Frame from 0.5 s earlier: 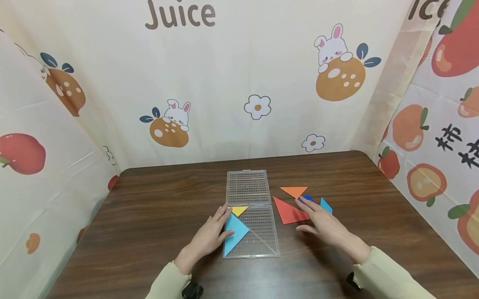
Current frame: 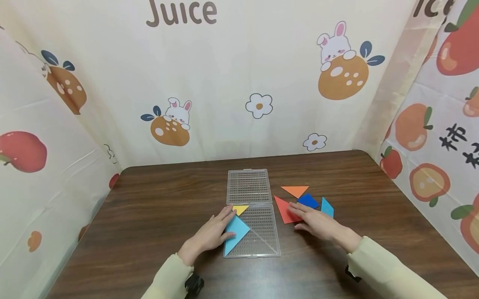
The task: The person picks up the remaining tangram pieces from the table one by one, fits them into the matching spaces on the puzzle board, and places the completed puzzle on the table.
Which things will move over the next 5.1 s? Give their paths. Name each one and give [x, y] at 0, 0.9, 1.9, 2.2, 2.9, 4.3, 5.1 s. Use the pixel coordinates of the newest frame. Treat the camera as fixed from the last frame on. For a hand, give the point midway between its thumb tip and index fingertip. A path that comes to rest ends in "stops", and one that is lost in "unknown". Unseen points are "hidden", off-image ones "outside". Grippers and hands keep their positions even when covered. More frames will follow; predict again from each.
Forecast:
large red triangle tangram piece: [289, 213] [289, 213] [292, 220] [293, 222] [295, 226] [302, 234] [304, 236]
right hand: [292, 219] [293, 220] [295, 231] [297, 237] [297, 226] [304, 239] [305, 238]

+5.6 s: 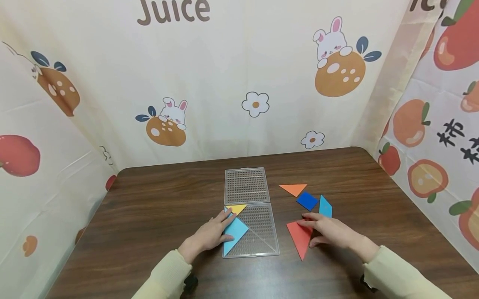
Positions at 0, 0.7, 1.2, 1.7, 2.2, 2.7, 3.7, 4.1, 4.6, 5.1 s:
right hand: [304, 236] [307, 235] [310, 237] [312, 238] [310, 237] [310, 238] [312, 236] stops

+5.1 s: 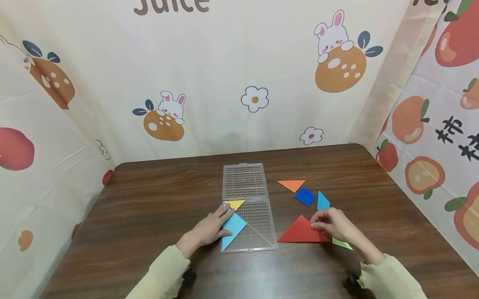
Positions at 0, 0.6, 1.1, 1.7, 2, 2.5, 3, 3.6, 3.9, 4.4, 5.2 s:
large red triangle tangram piece: [303, 233] [302, 229] [291, 227] [276, 227] [266, 230] [256, 234] [250, 239] [248, 241] stops
right hand: [312, 229] [312, 225] [301, 223] [284, 223] [275, 226] [264, 229] [259, 233] [257, 235] stops

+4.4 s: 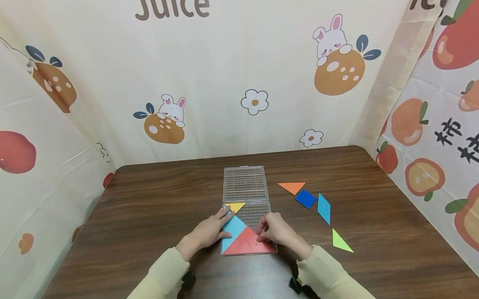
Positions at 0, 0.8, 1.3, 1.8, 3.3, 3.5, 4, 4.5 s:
left hand: [233, 226] [232, 226] [239, 240] [243, 252] stops
right hand: [258, 240] [258, 240] [260, 240] [285, 233] [325, 210] stops

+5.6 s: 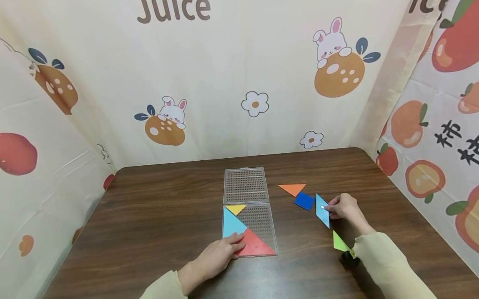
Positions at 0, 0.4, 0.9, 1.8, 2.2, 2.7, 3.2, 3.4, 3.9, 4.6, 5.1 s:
light blue parallelogram tangram piece: [323, 211] [320, 212] [310, 214] [288, 221] [280, 224] [271, 227] [268, 229] stops
right hand: [329, 211] [328, 210] [317, 213] [294, 219] [286, 221] [277, 223] [274, 226] [273, 227] stops

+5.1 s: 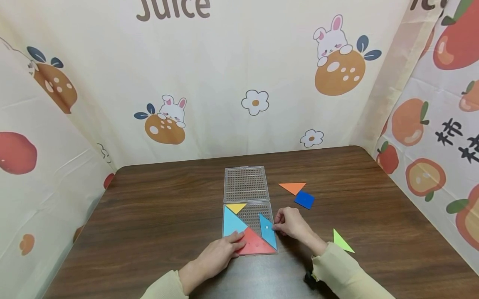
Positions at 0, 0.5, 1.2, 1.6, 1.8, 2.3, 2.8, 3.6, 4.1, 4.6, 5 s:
dark blue square tangram piece: [305, 199] [305, 199] [303, 199] [303, 199] [303, 199] [303, 199] [303, 199] [305, 201] [299, 199] [288, 201] [277, 202]
right hand: [276, 228] [290, 217] [307, 202] [307, 199] [306, 199] [306, 200] [307, 200] [309, 196] [305, 194] [293, 196] [282, 196]

